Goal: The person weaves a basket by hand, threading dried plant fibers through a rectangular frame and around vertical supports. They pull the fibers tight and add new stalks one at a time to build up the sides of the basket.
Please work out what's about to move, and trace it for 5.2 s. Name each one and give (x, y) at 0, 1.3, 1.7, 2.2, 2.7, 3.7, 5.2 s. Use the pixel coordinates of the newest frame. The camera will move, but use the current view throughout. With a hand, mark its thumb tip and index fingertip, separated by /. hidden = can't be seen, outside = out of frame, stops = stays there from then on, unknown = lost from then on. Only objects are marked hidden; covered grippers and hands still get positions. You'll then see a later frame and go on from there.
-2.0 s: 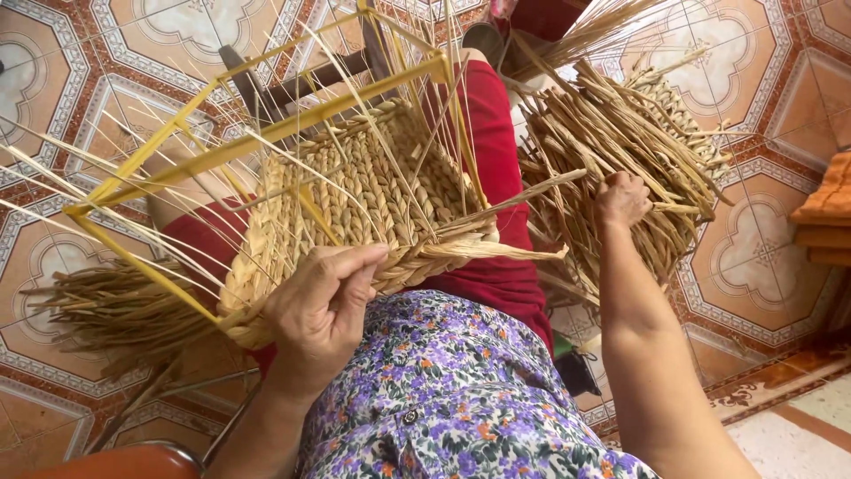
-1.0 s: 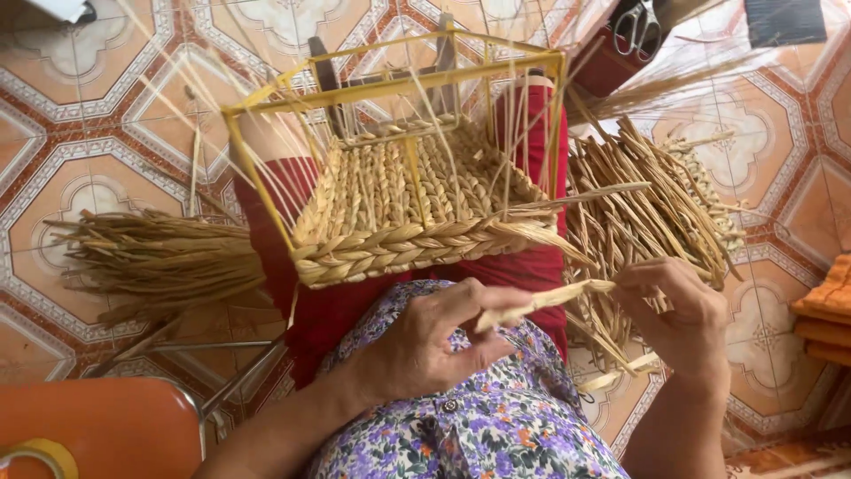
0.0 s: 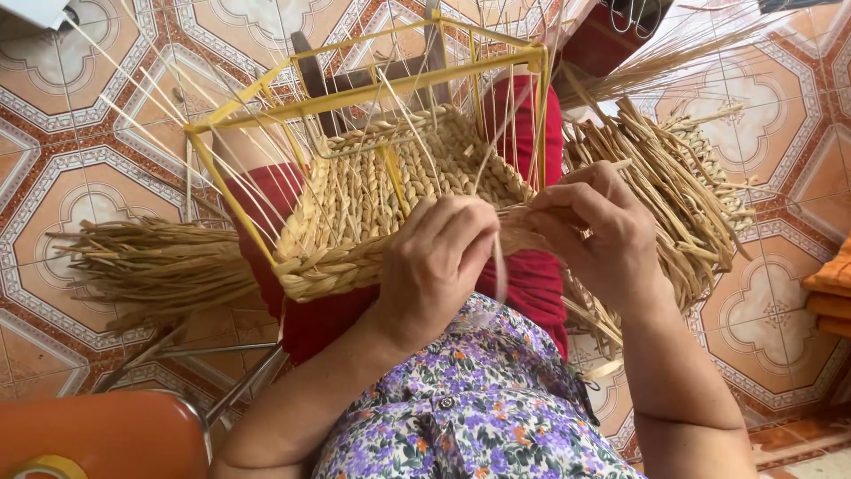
dried plant stalk: (521, 229) (519, 237) (533, 242) (533, 242) (556, 214) (632, 161) (662, 90)
left hand: (496, 224)/(485, 221) (490, 210)/(491, 195) (526, 233)/(510, 231) (502, 213)/(502, 213) (533, 214)/(534, 203) (545, 227)/(525, 219) (529, 214)/(517, 199)
right hand: (534, 219)/(541, 200) (526, 253)/(538, 243) (551, 238)/(552, 223) (634, 174)/(606, 178) (586, 214)/(579, 200) (568, 214)/(559, 203) (538, 197)/(529, 145)

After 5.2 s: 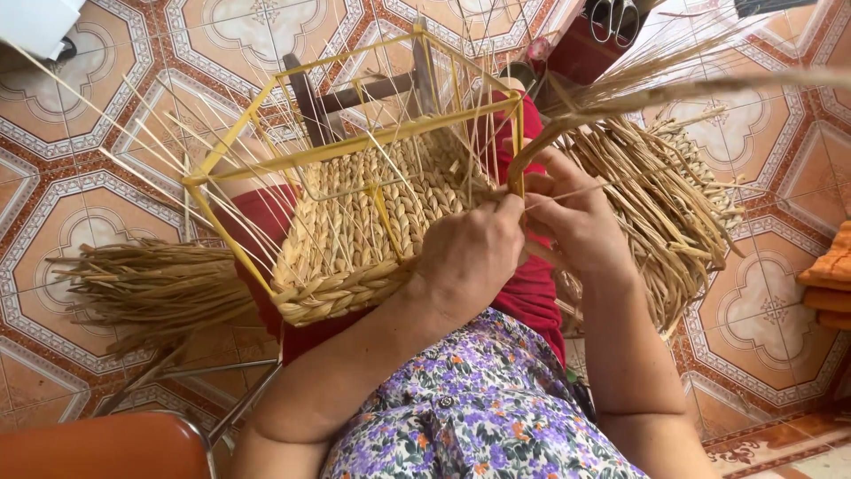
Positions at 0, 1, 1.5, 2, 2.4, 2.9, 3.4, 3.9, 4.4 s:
woven basket with yellow wire frame: (372, 197) (387, 187) (385, 196) (376, 193) (390, 158) (423, 181) (413, 181) (393, 180) (397, 182)
dried plant stalk: (638, 100) (595, 196) (568, 210) (557, 165) (542, 227) (403, 359) (402, 322) (345, 297) (365, 309)
left hand: (518, 223)/(506, 208) (425, 227)/(432, 190) (530, 218)/(539, 201) (556, 206)/(546, 181) (269, 214)/(224, 214) (281, 261)/(272, 238) (282, 259)/(274, 254) (268, 253)/(270, 248) (276, 243)/(285, 237)
right hand: (526, 205)/(516, 155) (637, 159)/(625, 168) (594, 263)/(582, 245) (568, 177)/(563, 160) (608, 156)/(609, 129) (590, 178)/(579, 160) (577, 177)/(570, 162) (341, 314)/(323, 298) (328, 214)/(323, 225)

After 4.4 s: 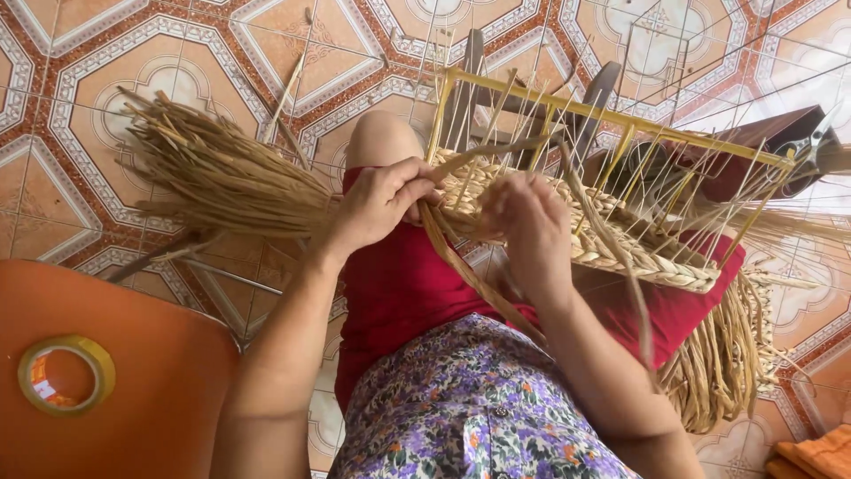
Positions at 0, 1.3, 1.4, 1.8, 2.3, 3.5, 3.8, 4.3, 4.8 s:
woven basket with yellow wire frame: (585, 190) (589, 186) (589, 186) (589, 187) (594, 186) (597, 186) (591, 185) (603, 182) (600, 182)
dried plant stalk: (479, 286) (481, 223) (475, 221) (599, 221) (489, 212) (596, 223) (597, 225) (611, 257) (655, 243)
left hand: (432, 183)/(438, 182) (454, 192)/(449, 181) (450, 195)/(445, 183) (454, 187)/(458, 183) (469, 194)/(465, 191) (469, 198)/(469, 188) (481, 199)/(474, 195) (474, 173)/(465, 166) (501, 215)/(497, 210)
right hand: (519, 186)/(507, 193) (491, 218)/(489, 204) (484, 223)/(483, 190) (540, 199)/(524, 200) (477, 215)/(480, 200) (504, 177)/(507, 178) (545, 213)/(522, 215) (546, 242)/(560, 233) (552, 229)/(559, 223)

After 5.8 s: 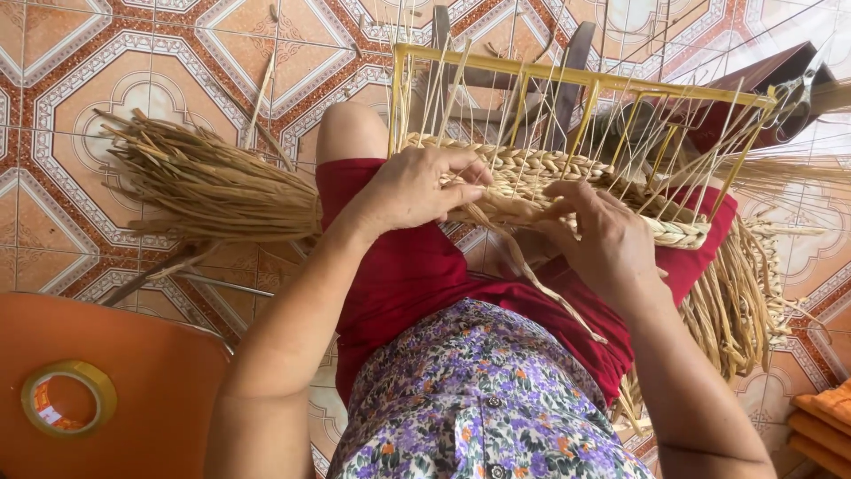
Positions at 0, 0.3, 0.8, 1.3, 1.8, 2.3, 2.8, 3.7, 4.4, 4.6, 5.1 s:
dried plant stalk: (558, 216) (567, 226) (565, 236) (555, 214) (581, 122) (621, 176) (563, 219) (636, 174) (581, 222) (611, 235) (633, 191)
left hand: (481, 193)/(485, 186) (443, 156)/(443, 152) (490, 191)/(476, 185) (481, 174)/(480, 172) (497, 196)/(502, 189) (495, 169)/(495, 188) (482, 185)/(488, 146) (507, 184)/(504, 183) (495, 170)/(498, 162) (521, 204)/(533, 187) (525, 195)/(523, 182)
right hand: (542, 219)/(555, 188) (540, 221)/(555, 214) (528, 211)/(523, 201) (563, 175)/(558, 179) (527, 203)/(529, 173) (545, 220)/(520, 202) (540, 249)/(548, 231) (579, 205)/(569, 203) (550, 245)/(565, 228) (552, 247)/(566, 238) (545, 196)/(547, 172)

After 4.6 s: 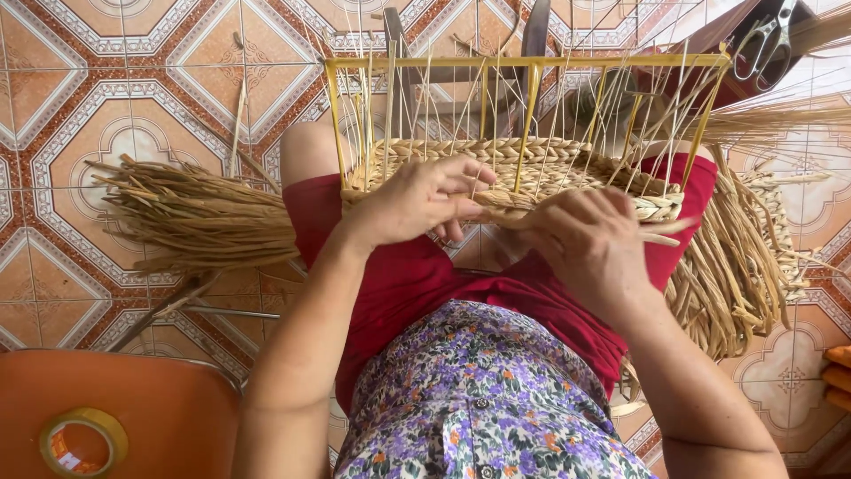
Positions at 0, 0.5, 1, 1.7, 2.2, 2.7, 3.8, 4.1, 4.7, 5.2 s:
dried plant stalk: (572, 220) (590, 171) (595, 153) (630, 149) (605, 154) (605, 143) (546, 163) (546, 103) (616, 219) (585, 216)
left hand: (479, 202)/(490, 183) (482, 193)/(477, 180) (488, 188)/(494, 186) (489, 179)/(496, 190) (499, 180)/(487, 145) (517, 188)/(509, 188) (498, 179)/(498, 177) (507, 181)/(511, 181) (463, 165)/(465, 149) (516, 204)/(518, 204)
right hand: (517, 240)/(529, 229) (510, 188)/(509, 164) (533, 201)/(536, 164) (564, 202)/(560, 206) (539, 243)/(555, 213) (543, 221)/(541, 203) (539, 140)/(541, 112) (578, 124)/(565, 128) (628, 221)/(625, 211) (651, 225)/(623, 238)

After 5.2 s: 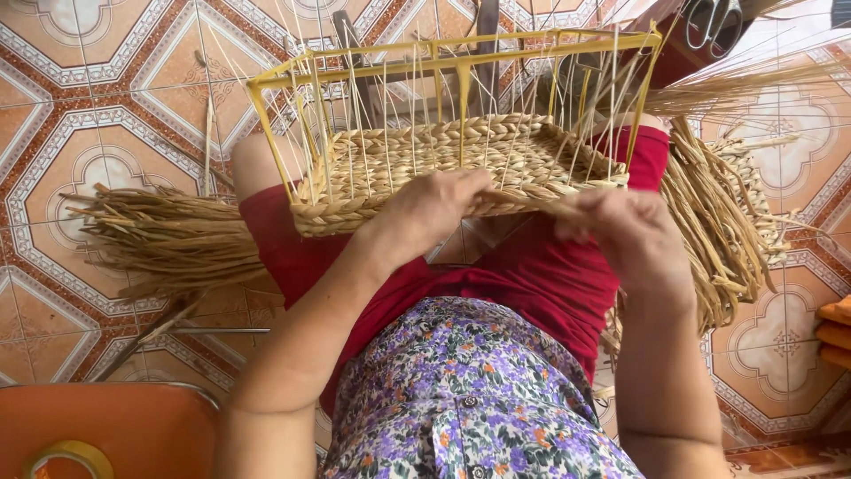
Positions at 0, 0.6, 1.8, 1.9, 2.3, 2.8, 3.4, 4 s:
dried plant stalk: (545, 204) (519, 160) hidden hidden hidden hidden hidden hidden
dried plant stalk: hidden hidden hidden hidden (695, 181) (617, 221) (592, 212) (597, 214)
left hand: (480, 198)/(482, 198) (478, 186)/(473, 182) (477, 187)/(481, 176) (476, 187)/(480, 177) (464, 180)/(466, 164) (487, 191)/(482, 183) (468, 212)/(467, 209) (487, 179)/(481, 172)
right hand: (606, 207)/(581, 222) (479, 227)/(476, 212) (695, 195)/(687, 195) (674, 219)/(670, 213) (698, 193)/(701, 190) (571, 217)/(570, 194) (493, 202)/(496, 173) (512, 239)/(525, 220)

